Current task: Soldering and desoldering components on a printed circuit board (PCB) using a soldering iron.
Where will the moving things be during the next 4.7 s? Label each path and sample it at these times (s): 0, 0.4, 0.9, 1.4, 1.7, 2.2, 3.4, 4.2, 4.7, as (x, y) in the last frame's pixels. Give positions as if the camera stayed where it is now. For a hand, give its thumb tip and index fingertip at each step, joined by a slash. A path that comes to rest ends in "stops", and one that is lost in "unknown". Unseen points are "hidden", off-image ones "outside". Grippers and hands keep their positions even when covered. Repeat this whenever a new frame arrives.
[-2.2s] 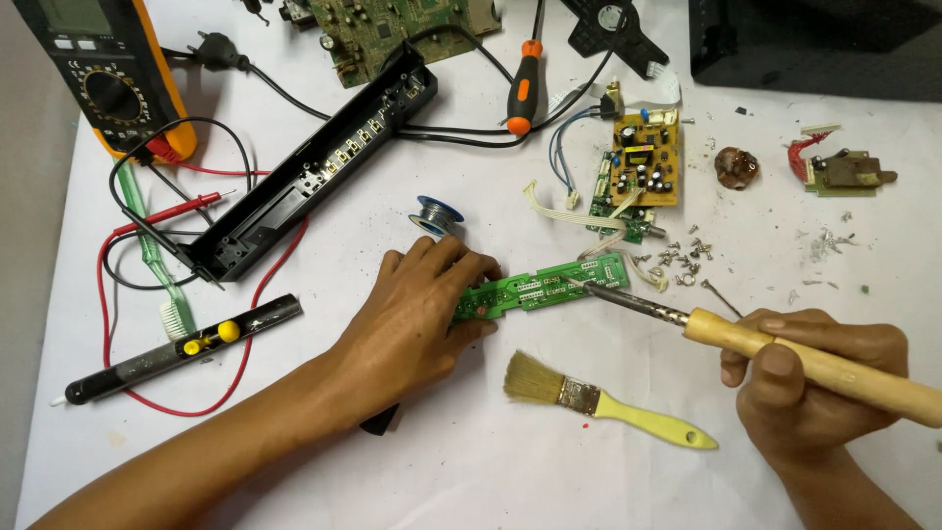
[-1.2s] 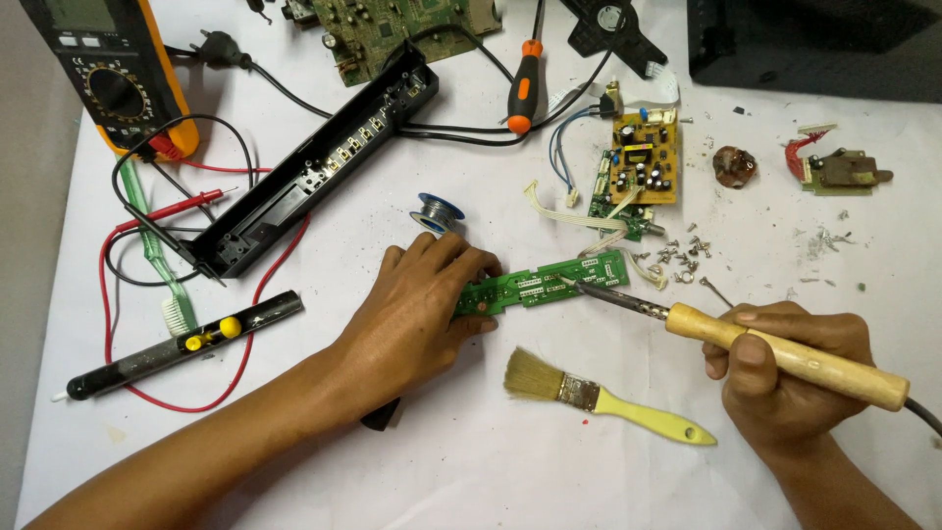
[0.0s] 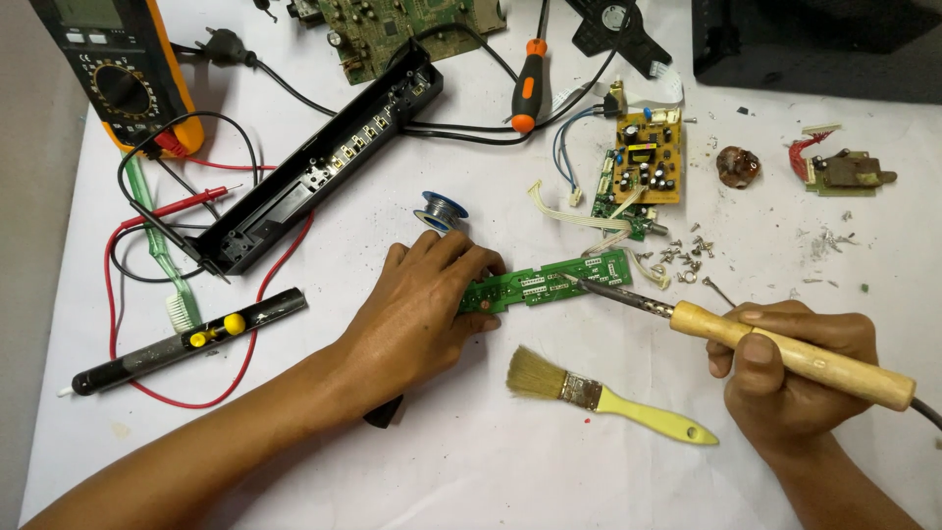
long green circuit board: (545, 283) (544, 283) (546, 282) (549, 263) (562, 274) (564, 272) (580, 301) stops
wooden-handled soldering iron: (733, 334) (735, 336) (763, 340) outside outside (936, 308) outside outside outside
left hand: (491, 322)/(497, 276) (490, 322)/(498, 277) (495, 314)/(503, 271) (500, 273)/(516, 273) (505, 288)/(515, 299) (508, 281)/(513, 301) (518, 321)/(531, 277) stops
right hand: (751, 328)/(753, 333) (756, 330)/(781, 322) (792, 340)/(820, 328) outside outside outside outside outside outside/(939, 344)

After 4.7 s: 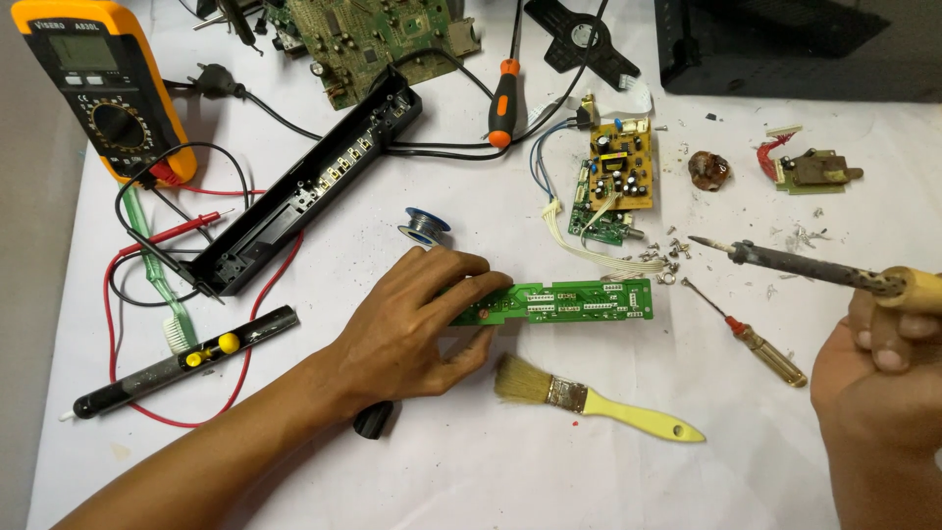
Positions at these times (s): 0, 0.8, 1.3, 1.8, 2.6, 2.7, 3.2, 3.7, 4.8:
long green circuit board: (552, 303) (531, 275) stops
wooden-handled soldering iron: (913, 290) (727, 336) (709, 317) (703, 312) (696, 315) (695, 316) (692, 323) (676, 345) (687, 342)
left hand: (494, 325)/(505, 282) (488, 302)/(488, 266) stops
right hand: (931, 311)/(911, 332) (744, 333)/(765, 325) (724, 316)/(710, 327) (724, 304)/(715, 316) (713, 309)/(697, 328) (711, 309)/(696, 329) (705, 319)/(694, 323) (686, 355)/(710, 340) (697, 349)/(719, 342)

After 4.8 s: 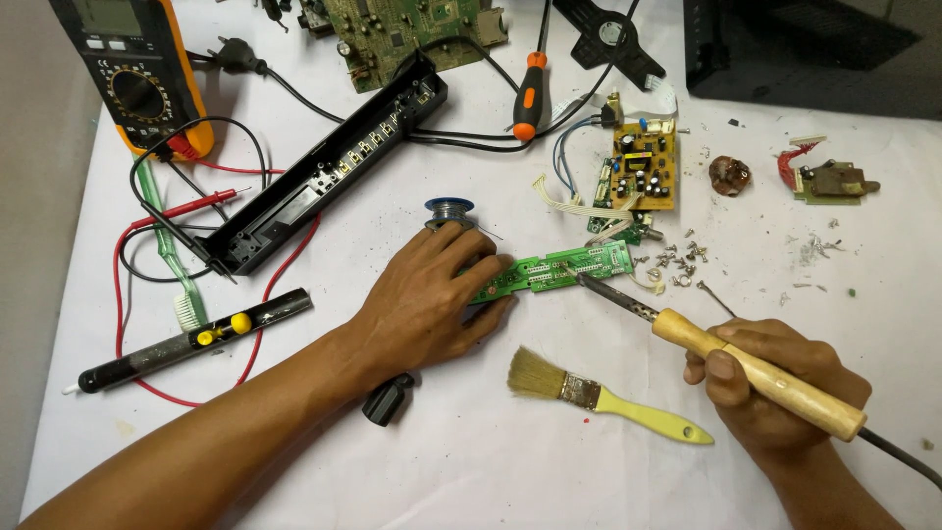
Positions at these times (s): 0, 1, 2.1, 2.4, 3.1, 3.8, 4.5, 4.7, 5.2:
wooden-handled soldering iron: (705, 344) (714, 344) (705, 342) (705, 341) (726, 339) (743, 305) stops
right hand: (716, 352)/(737, 346) (729, 357)/(750, 347) (717, 350)/(741, 343) (720, 352)/(740, 340) (740, 342)/(733, 341) (777, 289)/(788, 305) stops

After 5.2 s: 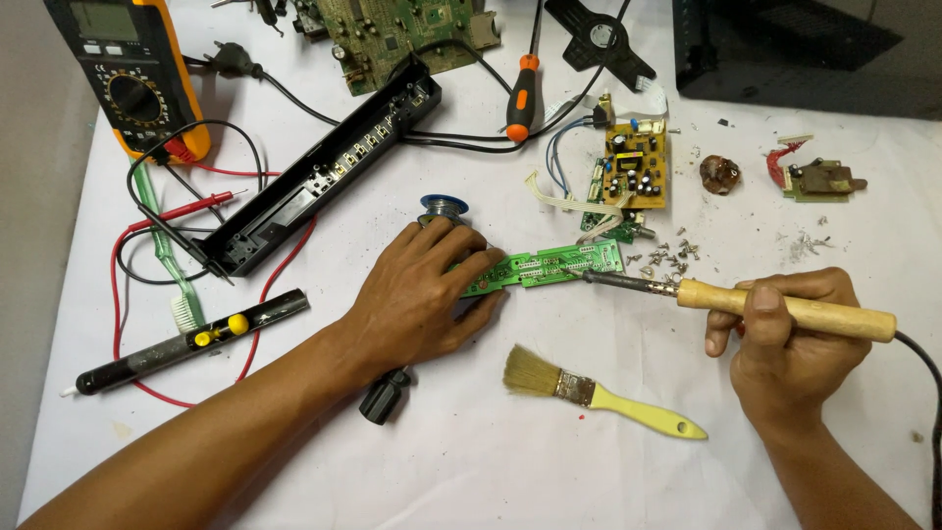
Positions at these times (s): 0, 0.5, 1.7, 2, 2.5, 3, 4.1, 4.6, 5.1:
wooden-handled soldering iron: (732, 302) (731, 300) (743, 302) (826, 295) (918, 239) (888, 235) (930, 258) (736, 322) (725, 320)
right hand: (764, 284)/(775, 302) (762, 284)/(774, 302) (784, 285)/(793, 301) (886, 283)/(861, 297) outside/(941, 245) (925, 211)/(926, 235) outside/(928, 267) (764, 316)/(776, 318) (746, 315)/(753, 316)

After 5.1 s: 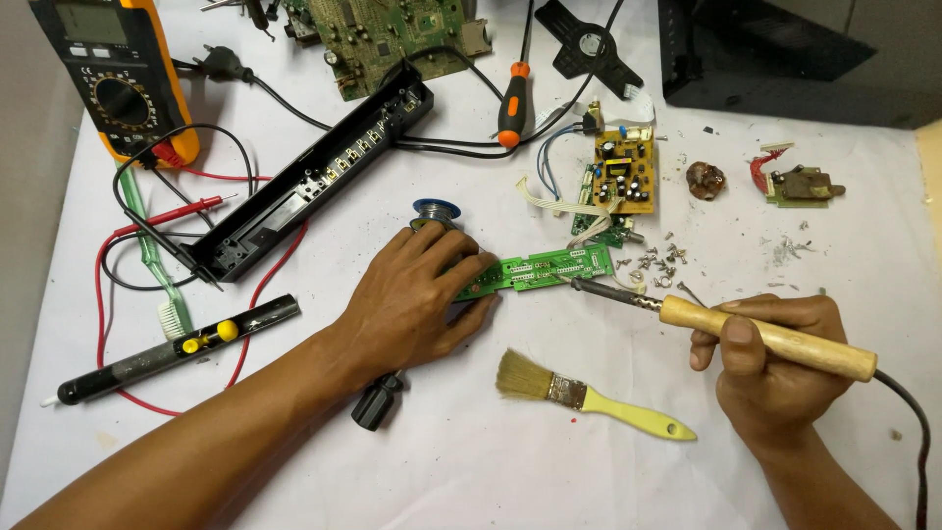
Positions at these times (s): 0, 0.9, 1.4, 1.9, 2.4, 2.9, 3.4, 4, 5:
wooden-handled soldering iron: (714, 322) (708, 324) (724, 331) (711, 331) (710, 316) (710, 312) (756, 261) (747, 303) (714, 312)
right hand: (734, 317)/(740, 318) (726, 320)/(717, 325) (737, 320)/(725, 344) (727, 323)/(723, 328) (736, 306)/(726, 321) (740, 304)/(753, 311) (768, 265)/(779, 257) (759, 280)/(772, 299) (717, 298)/(737, 309)

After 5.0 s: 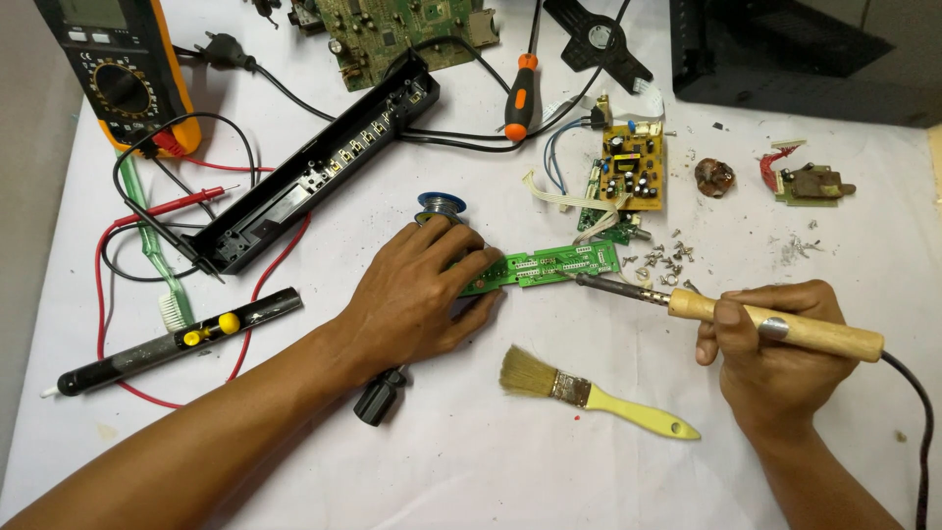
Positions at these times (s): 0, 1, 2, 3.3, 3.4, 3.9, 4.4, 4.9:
wooden-handled soldering iron: (721, 312) (773, 333) (871, 242) (723, 322) stops
right hand: (725, 298)/(744, 309) (781, 305)/(780, 331) (880, 219)/(879, 245) (722, 305)/(728, 318) (722, 302)/(728, 322) (716, 310)/(740, 313) (710, 312)/(730, 315) (718, 310)/(723, 318)

